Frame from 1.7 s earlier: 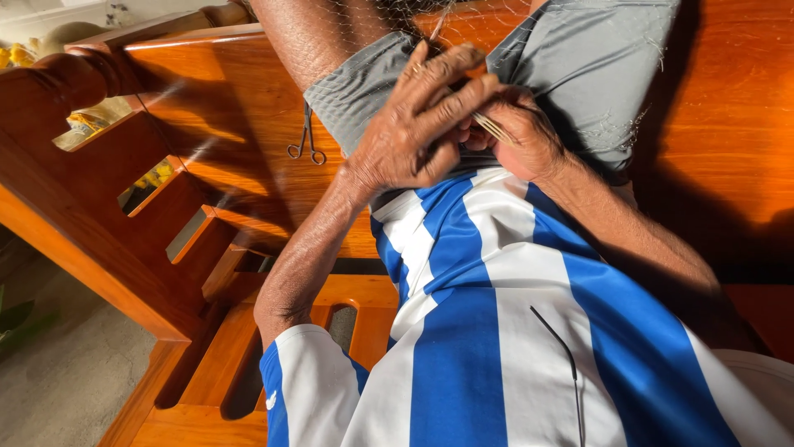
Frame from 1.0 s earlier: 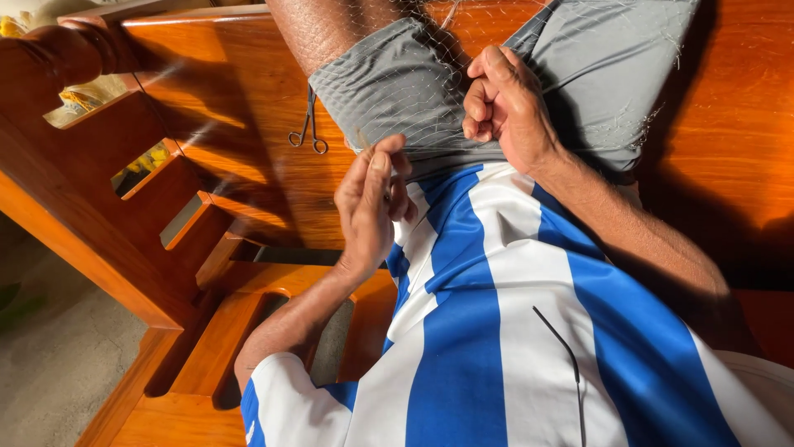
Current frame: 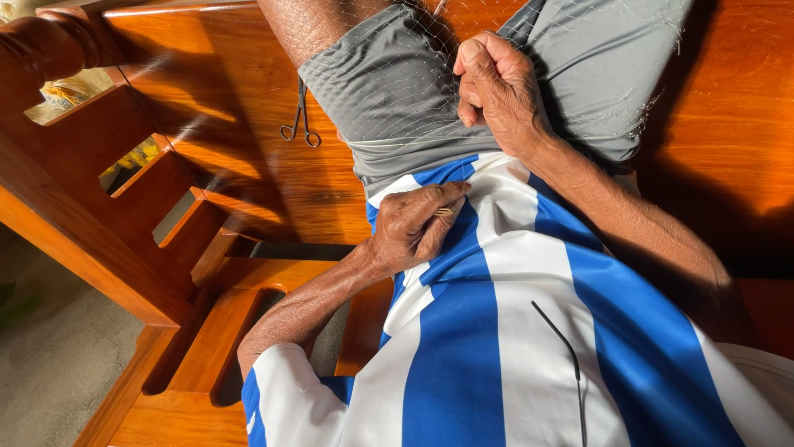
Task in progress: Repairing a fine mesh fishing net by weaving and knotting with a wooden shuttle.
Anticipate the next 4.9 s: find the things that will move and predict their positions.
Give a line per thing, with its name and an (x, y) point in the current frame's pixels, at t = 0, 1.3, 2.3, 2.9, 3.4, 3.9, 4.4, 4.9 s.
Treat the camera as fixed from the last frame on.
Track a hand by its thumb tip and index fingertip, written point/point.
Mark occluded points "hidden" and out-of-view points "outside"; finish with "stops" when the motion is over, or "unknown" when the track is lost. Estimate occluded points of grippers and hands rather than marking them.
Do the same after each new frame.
wooden netting shuttle: (443, 214) (431, 59) (453, 112) (360, 116) (408, 202) (499, 186) (544, 166) (446, 121)
fine mesh fishing net: (432, 72) outside outside (417, 31) (418, 39) (424, 42) (437, 51) (429, 46)
left hand: (455, 204)/(464, 189) (387, 66)/(410, 34) (442, 101)/(479, 68) (364, 132)/(382, 115) (412, 208)/(427, 192) (505, 189)/(526, 174) (529, 184)/(543, 136) (439, 141)/(446, 128)
right hand: (467, 44)/(463, 73) (450, 88)/(446, 89) (453, 77)/(452, 75) (454, 31)/(446, 68) (455, 28)/(452, 66) (465, 35)/(455, 63) (482, 125)/(476, 109) (472, 84)/(473, 95)

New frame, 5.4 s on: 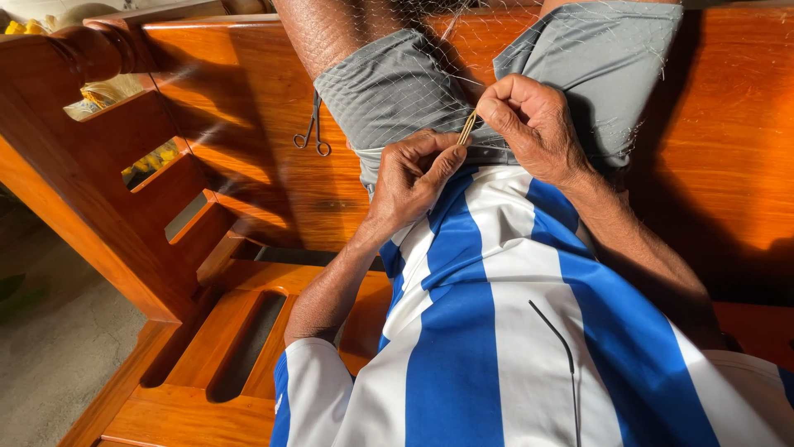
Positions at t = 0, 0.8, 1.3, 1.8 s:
wooden netting shuttle: (466, 129) (370, 52) (410, 33) hidden
fine mesh fishing net: (440, 68) (454, 68) (467, 97) (427, 83)
left hand: (460, 146)/(469, 139) (379, 73)/(375, 73) (446, 48)/(471, 60) (588, 87)/(584, 91)
right hand: (483, 104)/(482, 116) (495, 91)/(490, 104) (494, 66)/(492, 73) (510, 69)/(494, 115)

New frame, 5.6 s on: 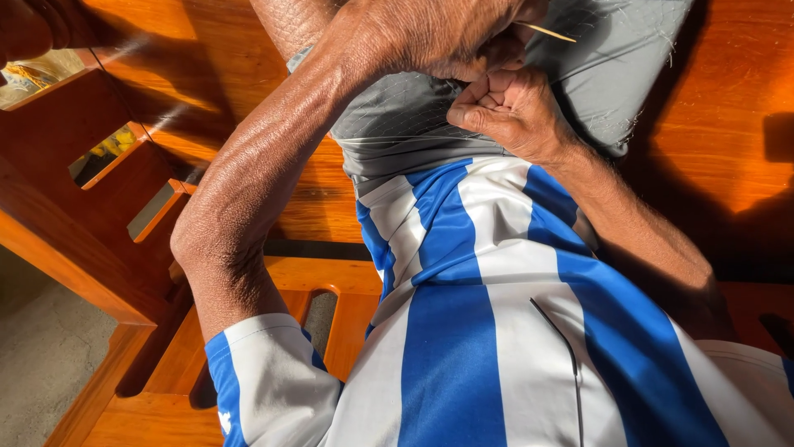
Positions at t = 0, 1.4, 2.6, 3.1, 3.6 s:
wooden netting shuttle: (541, 31) hidden (584, 13) hidden hidden
fine mesh fishing net: (428, 106) (426, 83) (423, 117) (426, 109) (450, 105)
right hand: (452, 114)/(457, 113) (456, 104)/(462, 108) (448, 109)/(481, 117) (448, 104)/(465, 107) (483, 69)/(491, 84)

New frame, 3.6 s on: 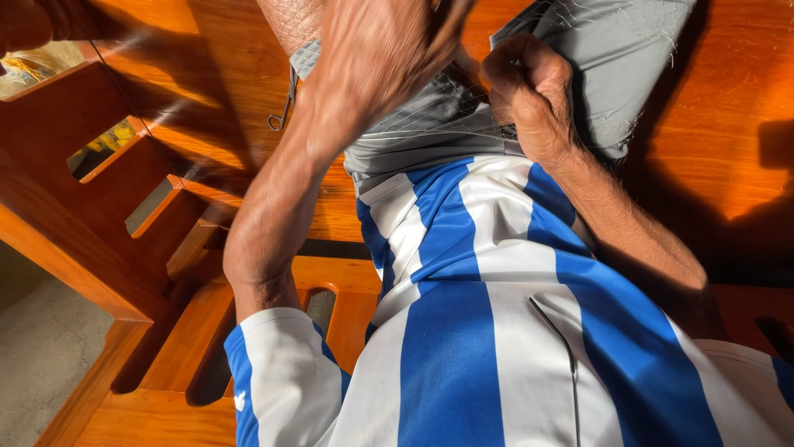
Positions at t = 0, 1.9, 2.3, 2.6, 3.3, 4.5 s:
wooden netting shuttle: hidden hidden (385, 137) (475, 35) (568, 28) (524, 218)
fine mesh fishing net: (453, 99) (436, 76) (431, 73) (448, 127) hidden (442, 60)
right hand: (486, 63)/(495, 79) (479, 75)/(482, 95) (483, 74)/(481, 90) (504, 116)/(488, 96) (477, 103)/(477, 75) (494, 85)/(495, 96)

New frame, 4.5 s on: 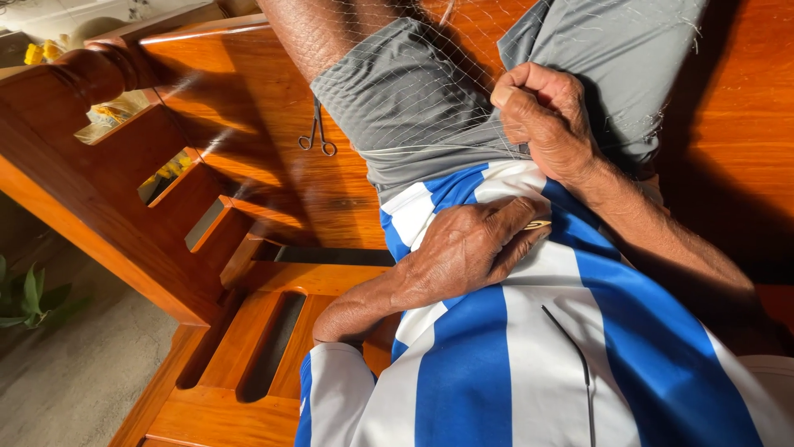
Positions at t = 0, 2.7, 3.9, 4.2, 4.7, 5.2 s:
wooden netting shuttle: (535, 225) (655, 59) (459, 70) (466, 79) (484, 107) (491, 236)
fine mesh fishing net: (447, 77) hidden (469, 100) (472, 101) (468, 133) (441, 88)
left hand: (542, 234)/(544, 213) (566, 25)/(599, 2) (426, 86)/(444, 66) (439, 82)/(454, 76) (451, 104)/(524, 88) (483, 245)/(501, 226)
right hand: (498, 95)/(502, 106) (498, 90)/(508, 99) (505, 67)/(482, 80) (510, 73)/(489, 87) (517, 84)/(502, 101) (511, 79)/(496, 87)

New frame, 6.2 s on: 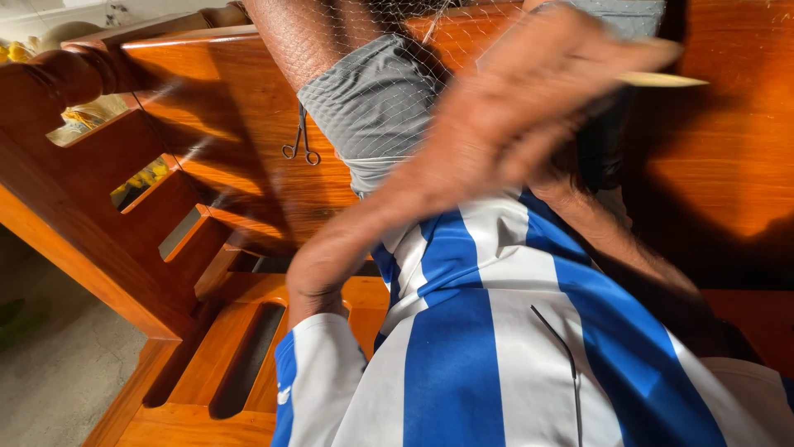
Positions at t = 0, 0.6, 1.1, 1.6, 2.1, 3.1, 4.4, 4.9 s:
wooden netting shuttle: (651, 79) (455, 88) (486, 123) (463, 178) (447, 217) hidden (454, 80) (453, 65)
fine mesh fishing net: (416, 75) (456, 76) (444, 35) (432, 89) (428, 94) (433, 86) (436, 122) (431, 121)
left hand: (598, 98)/(652, 46) (425, 87)/(446, 82) (467, 116)/(498, 95) (432, 226)/(438, 221) (455, 219)/(459, 200) (457, 202)/(466, 201) (459, 74)/(459, 40) (463, 71)/(468, 33)
right hand: (490, 118)/(488, 123) (490, 115)/(485, 124) (491, 115)/(483, 118) (475, 129)/(472, 131) (476, 126)/(472, 135) (483, 101)/(481, 118) (477, 121)/(474, 122) (478, 119)/(476, 115)

